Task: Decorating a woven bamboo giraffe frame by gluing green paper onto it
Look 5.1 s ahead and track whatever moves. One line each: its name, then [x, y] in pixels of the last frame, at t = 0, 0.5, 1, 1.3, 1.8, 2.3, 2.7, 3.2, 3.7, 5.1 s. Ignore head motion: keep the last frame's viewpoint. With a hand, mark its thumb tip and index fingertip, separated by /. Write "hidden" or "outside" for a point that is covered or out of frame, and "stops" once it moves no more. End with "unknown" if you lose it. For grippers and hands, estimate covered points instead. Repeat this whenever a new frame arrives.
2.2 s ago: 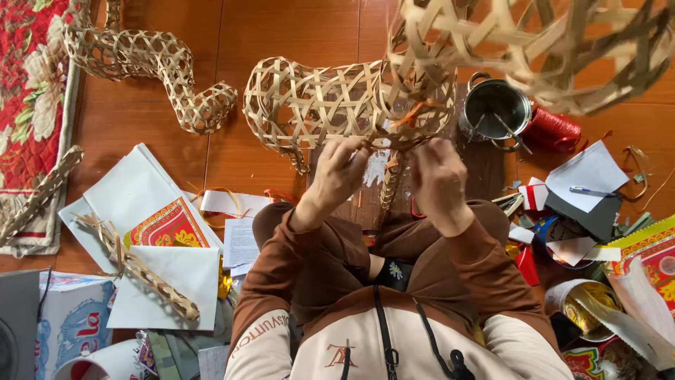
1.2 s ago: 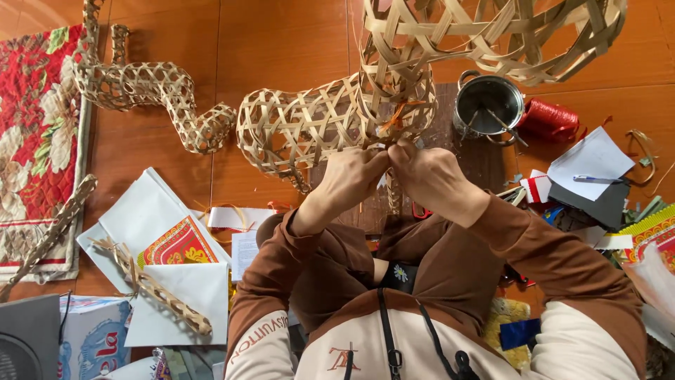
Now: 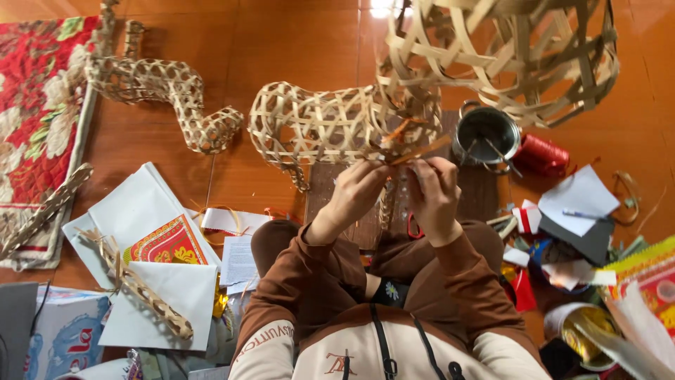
large woven bamboo giraffe frame: [401, 111] [423, 93] [424, 88] [431, 87] [421, 105] [422, 119] [421, 119] [461, 98] [435, 85] [418, 105]
red-handled scissors: [413, 224] [413, 224] [413, 224] [413, 224] [413, 224] [413, 224] [413, 224] [430, 196] [431, 221] [473, 190]
left hand: [385, 170]/[389, 171] [383, 177]/[385, 173] [379, 164]/[373, 145] [383, 164]/[379, 149] [385, 166]/[386, 165] [393, 168]/[395, 168] [393, 165]/[391, 162] [376, 150]/[380, 144] [369, 149]/[369, 145] [285, 216]/[279, 198]
right hand: [407, 170]/[413, 160] [394, 173]/[380, 163] [385, 168]/[387, 167] [383, 169]/[384, 160] [395, 166]/[390, 167] [413, 155]/[416, 156] [374, 213]/[381, 225] [419, 220]/[432, 190] [425, 208]/[427, 205] [487, 195]/[485, 192]

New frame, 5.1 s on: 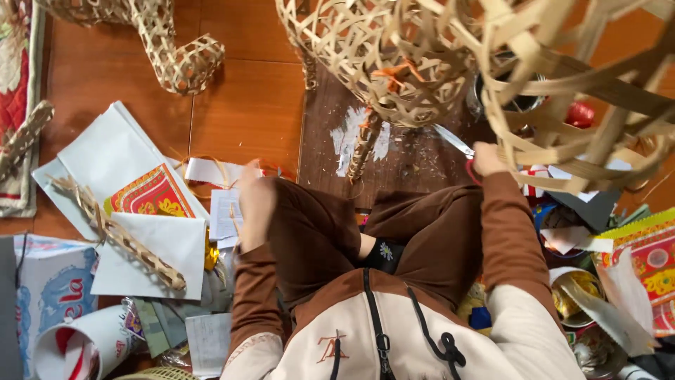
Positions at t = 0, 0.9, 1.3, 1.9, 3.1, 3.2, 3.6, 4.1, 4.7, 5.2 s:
large woven bamboo giraffe frame: [417, 53] [415, 62] [414, 68] [416, 58] [411, 44] [408, 55] [419, 52] [420, 29] [415, 6] [403, 12]
red-handled scissors: [466, 153] [442, 157] [396, 195] [392, 175] [461, 173] [467, 173] [510, 158] stops
left hand: [267, 181]/[261, 161] [377, 153]/[362, 127] [364, 139]/[357, 113] [357, 136]/[349, 109] [359, 140]/[350, 121] [354, 139]/[348, 121] [347, 132]/[350, 97] [368, 118]/[364, 85] [364, 121]/[360, 88] [361, 118]/[360, 92]
right hand: [480, 158]/[478, 155] [424, 158]/[428, 140] [395, 186]/[391, 201] [398, 174]/[391, 180] [450, 154]/[435, 145] [467, 171]/[467, 161] [457, 157]/[455, 146] [467, 133]/[455, 67] [438, 99]/[448, 74] outside

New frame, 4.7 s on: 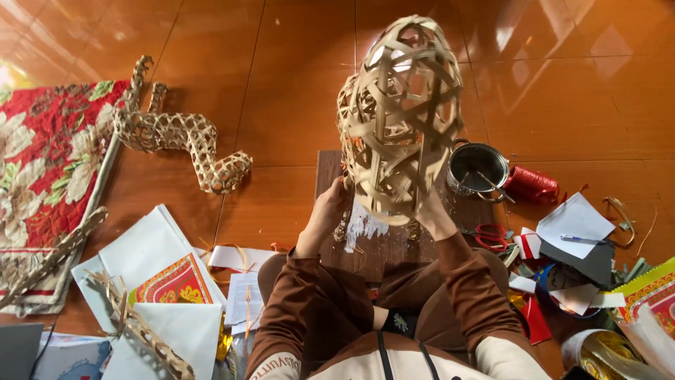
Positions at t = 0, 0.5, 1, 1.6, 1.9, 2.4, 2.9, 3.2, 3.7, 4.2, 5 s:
large woven bamboo giraffe frame: [392, 121] [386, 126] [384, 121] [386, 127] [399, 137] [396, 171] [391, 163] [408, 162] [414, 99] [378, 88] [439, 116]
small woven bamboo animal frame: [185, 133] [185, 133] [185, 133] [185, 133] [185, 133] [185, 133] [185, 133] [185, 133] [185, 133] [185, 133] [195, 159]
left hand: [353, 200]/[347, 175] [350, 198]/[347, 178] [345, 194]/[342, 171] [385, 206]/[388, 186] [343, 185]/[342, 171] [346, 210]/[338, 189] [329, 186]/[335, 179] [343, 218]/[337, 187] [368, 235]/[355, 214] [334, 222]/[326, 212] [245, 188]/[238, 192]
right hand: [403, 178]/[412, 162] [443, 79]/[394, 30] [451, 67]/[367, 37] [435, 84]/[359, 33] [546, 101]/[525, 68] [458, 219]/[464, 224] [429, 225]/[437, 226] [410, 224]/[420, 222] [376, 203]/[387, 192] [358, 189]/[359, 178] [449, 194]/[442, 186]

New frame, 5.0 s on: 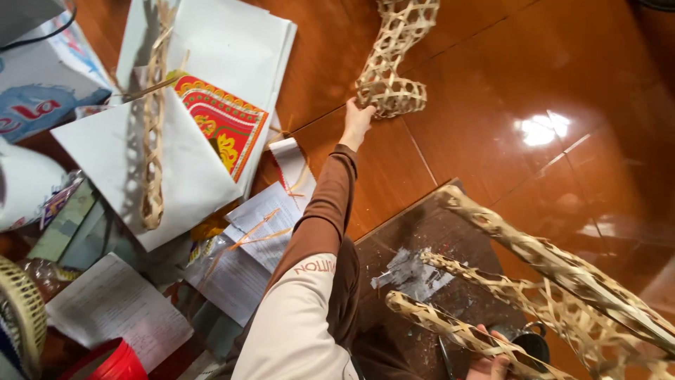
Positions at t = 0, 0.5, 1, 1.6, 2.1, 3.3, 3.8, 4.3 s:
large woven bamboo giraffe frame: [591, 311] [563, 287] [537, 265] [540, 257] [473, 156] [470, 132] stops
small woven bamboo animal frame: [399, 42] [335, 35] [252, 16] hidden hidden hidden hidden hidden
woven bamboo tube with frayed end: [154, 121] [154, 121] [159, 98] [171, 55] hidden hidden hidden hidden
left hand: [373, 106]/[360, 96] [313, 68]/[313, 57] [173, 148]/[140, 141] [200, 40]/[179, 24] [328, 229]/[333, 209] [389, 293]/[408, 285] [365, 300]/[390, 283] [363, 298]/[391, 284]

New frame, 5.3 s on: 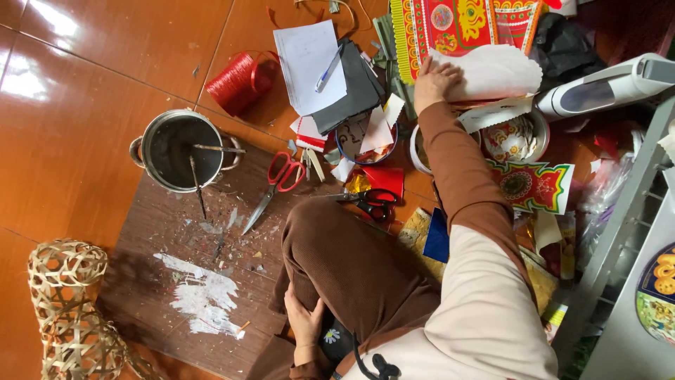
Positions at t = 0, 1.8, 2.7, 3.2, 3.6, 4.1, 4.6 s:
packet of red and yellow decorative paper: [464, 37] outside [239, 221] stops
green cartoon-printed paper sheet: hidden [422, 47] [422, 47] [429, 56] [430, 58] [301, 259] [273, 334]
left hand: [322, 296]/[292, 279] [322, 302]/[291, 285] [323, 302]/[293, 284] [326, 302]/[296, 284] [324, 304]/[294, 286] [318, 293]/[303, 284] [255, 342]/[260, 330]
right hand: [421, 86]/[430, 52] [341, 3]/outside [416, 70]/[429, 61] [407, 97]/[409, 94] [438, 86]/[442, 84] [281, 327]/[264, 321] outside

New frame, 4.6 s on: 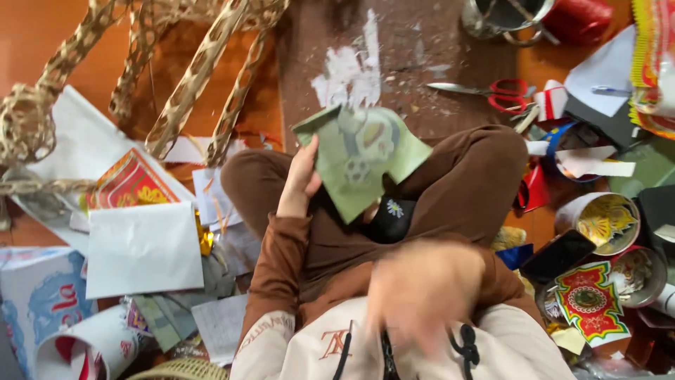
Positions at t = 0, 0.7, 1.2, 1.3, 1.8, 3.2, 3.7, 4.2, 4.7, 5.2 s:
green cartoon-printed paper sheet: [361, 156] [350, 110] [371, 98] [402, 86] [428, 61] [366, 71] [362, 71] [365, 66] [358, 57] [358, 59]
green cartoon-printed paper sheet: hidden hidden [231, 140] [213, 172] [232, 240] [217, 232] stops
thin glue brush stick: [533, 21] [533, 21] [533, 21] [533, 21] [533, 21] [533, 21] outside outside [498, 10] [492, 0]
left hand: [317, 135]/[325, 133] [353, 141]/[335, 120] [215, 159]/[213, 158] [185, 196]/[178, 189] [204, 183]/[177, 188] [328, 100]/[310, 107] [328, 101]/[315, 111] [330, 110]/[322, 117] [323, 101]/[317, 99] [323, 101]/[318, 98]
right hand: [375, 241]/[380, 243] [348, 156]/[349, 154] [407, 103]/[412, 104] [440, 91]/[443, 94] [406, 93]/[410, 94] [469, 70]/[472, 67] [548, 4]/outside [553, 14]/[559, 8] [491, 56]/[487, 47] [490, 51]/[486, 41]

